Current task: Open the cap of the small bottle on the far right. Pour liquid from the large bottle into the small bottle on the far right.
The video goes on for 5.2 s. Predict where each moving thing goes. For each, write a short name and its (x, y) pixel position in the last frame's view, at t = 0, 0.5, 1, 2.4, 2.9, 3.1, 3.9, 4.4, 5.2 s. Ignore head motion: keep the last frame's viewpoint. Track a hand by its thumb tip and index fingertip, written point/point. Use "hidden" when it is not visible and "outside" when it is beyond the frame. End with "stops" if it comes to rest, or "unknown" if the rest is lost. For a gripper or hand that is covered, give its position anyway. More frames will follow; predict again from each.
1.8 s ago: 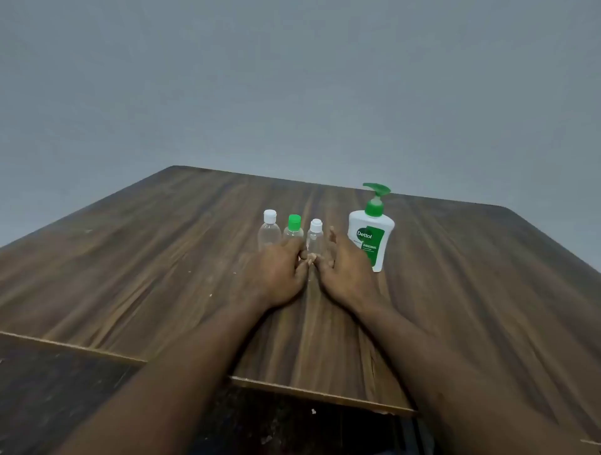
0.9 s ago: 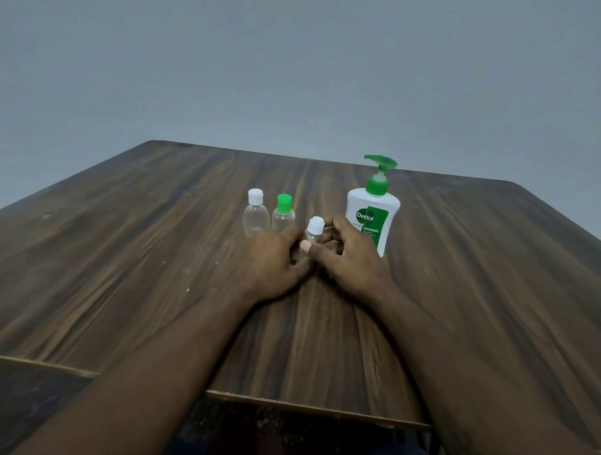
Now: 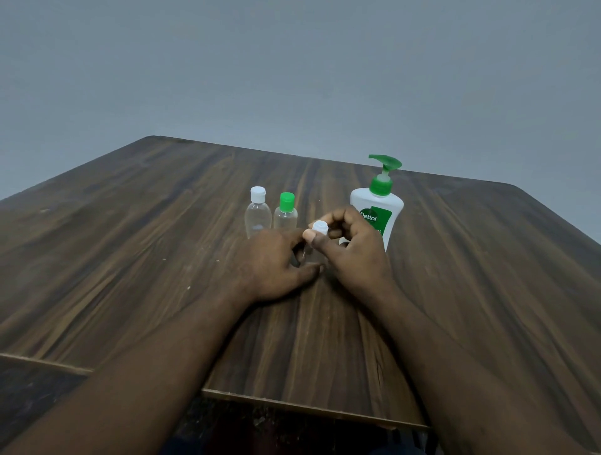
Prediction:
small clear plastic bottle: (312, 252) (312, 251) (312, 249) (292, 227) (291, 224) (292, 225) (307, 220) (352, 187) (350, 179)
small white bottle cap: (320, 228) (318, 227) (320, 225) (327, 216) (318, 245) stops
white and green Dettol pump bottle: (375, 218) (375, 218) (375, 218) (375, 218) (375, 218) (375, 218) (370, 225) (370, 231) (371, 231)
left hand: (319, 262)/(309, 249) (320, 261)/(309, 246) (319, 261)/(308, 250) (299, 236)/(283, 237) (299, 236)/(280, 236) (301, 241)/(281, 237) (316, 231)/(299, 238) (353, 201)/(342, 182) (342, 181)/(344, 165)
right hand: (309, 234)/(319, 225) (317, 228)/(317, 216) (310, 233)/(322, 222) (329, 217)/(322, 198) (317, 247)/(312, 235) (314, 245)/(316, 234) (364, 228)/(372, 203) (373, 231)/(366, 209) (436, 154)/(383, 174)

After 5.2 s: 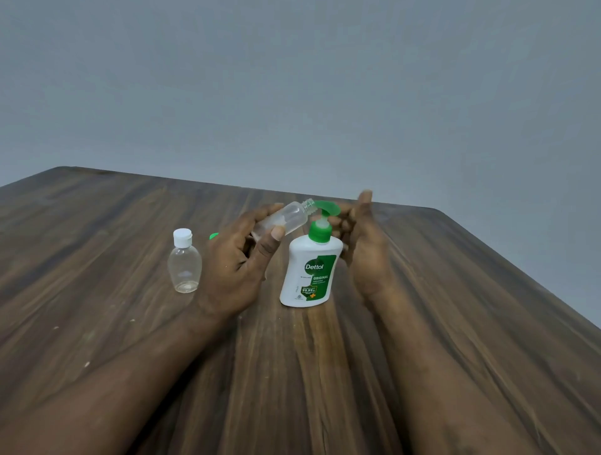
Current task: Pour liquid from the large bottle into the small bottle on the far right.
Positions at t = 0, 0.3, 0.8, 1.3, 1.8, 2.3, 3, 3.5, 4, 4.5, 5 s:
left hand: (274, 224)/(276, 205) (272, 231)/(269, 203) (251, 217)/(281, 238) (251, 216)/(265, 247) (257, 236)/(274, 248) (255, 216)/(288, 241) (247, 206)/(282, 236) (247, 211)/(279, 236) (257, 212)/(271, 236) (268, 240)/(264, 221) (271, 232)/(269, 220)
right hand: (365, 193)/(319, 211) (306, 140)/(291, 184) (288, 188)/(280, 207) (285, 155)/(276, 195) (291, 191)/(287, 209) (291, 161)/(298, 193) (295, 164)/(296, 200) (305, 166)/(299, 201) (300, 182)/(305, 215) (301, 181)/(300, 213) (311, 187)/(309, 215)

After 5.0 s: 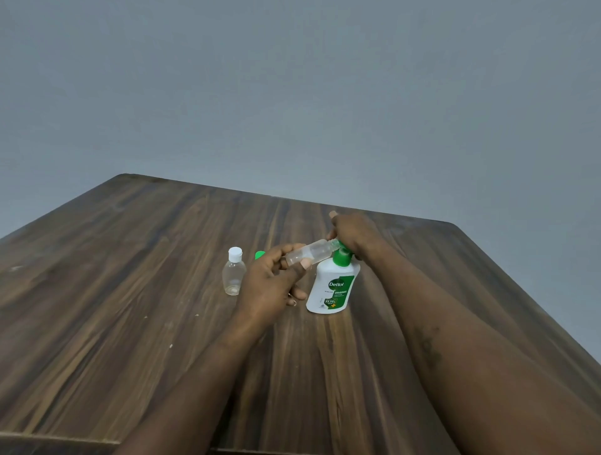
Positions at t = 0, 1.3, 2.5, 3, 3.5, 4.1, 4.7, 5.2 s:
left hand: (305, 259)/(303, 247) (290, 241)/(305, 263) (291, 240)/(303, 266) (291, 244)/(306, 260) (292, 243)/(300, 238) (297, 256)/(291, 234) (298, 252)/(296, 237) (295, 245)/(308, 254)
right hand: (336, 215)/(333, 236) (323, 216)/(335, 238) (325, 214)/(336, 239) (321, 219)/(330, 240) (320, 223)/(329, 239) (320, 224)/(331, 238) (320, 220)/(333, 237) (317, 214)/(334, 233)

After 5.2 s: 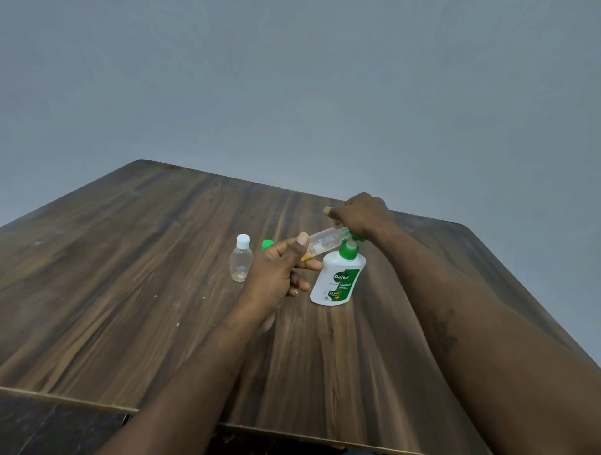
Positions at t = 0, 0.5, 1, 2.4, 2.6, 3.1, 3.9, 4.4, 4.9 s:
left hand: (302, 234)/(314, 244) (296, 235)/(309, 253) (296, 235)/(309, 253) (303, 239)/(307, 255) (303, 235)/(309, 250) (307, 242)/(308, 255) (317, 259)/(308, 246) (314, 261)/(306, 249) (313, 265)/(305, 252)
right hand: (326, 207)/(341, 226) (326, 213)/(337, 234) (333, 206)/(335, 227) (332, 183)/(330, 225) (341, 176)/(337, 219) (331, 186)/(336, 218) (338, 189)/(339, 216) (335, 200)/(335, 224) (346, 221)/(343, 228)

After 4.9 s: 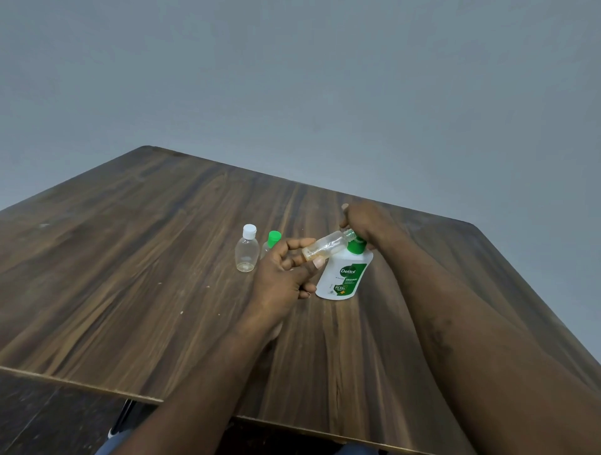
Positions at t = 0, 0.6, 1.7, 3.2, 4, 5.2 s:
right hand: (354, 215)/(350, 223) (346, 198)/(343, 222) (346, 173)/(344, 213) (349, 167)/(352, 209) (342, 175)/(348, 209) (343, 178)/(350, 214)

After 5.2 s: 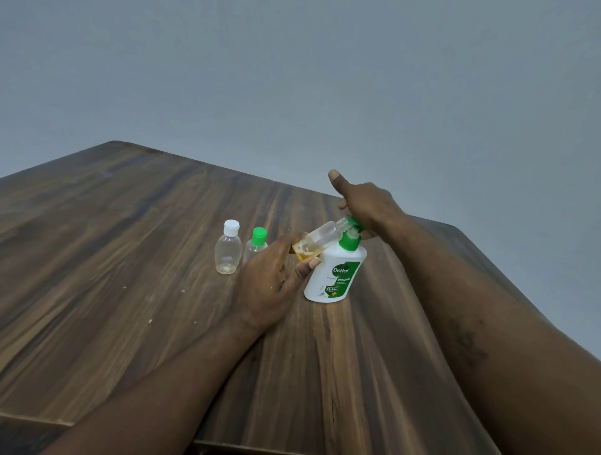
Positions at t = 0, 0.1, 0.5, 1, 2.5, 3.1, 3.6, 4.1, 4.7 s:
right hand: (335, 169)/(340, 209) (337, 155)/(341, 198) (329, 180)/(329, 220) (329, 178)/(333, 216) (329, 200)/(332, 221) (335, 175)/(338, 210) (335, 173)/(341, 208) (327, 193)/(333, 219) (324, 193)/(333, 215)

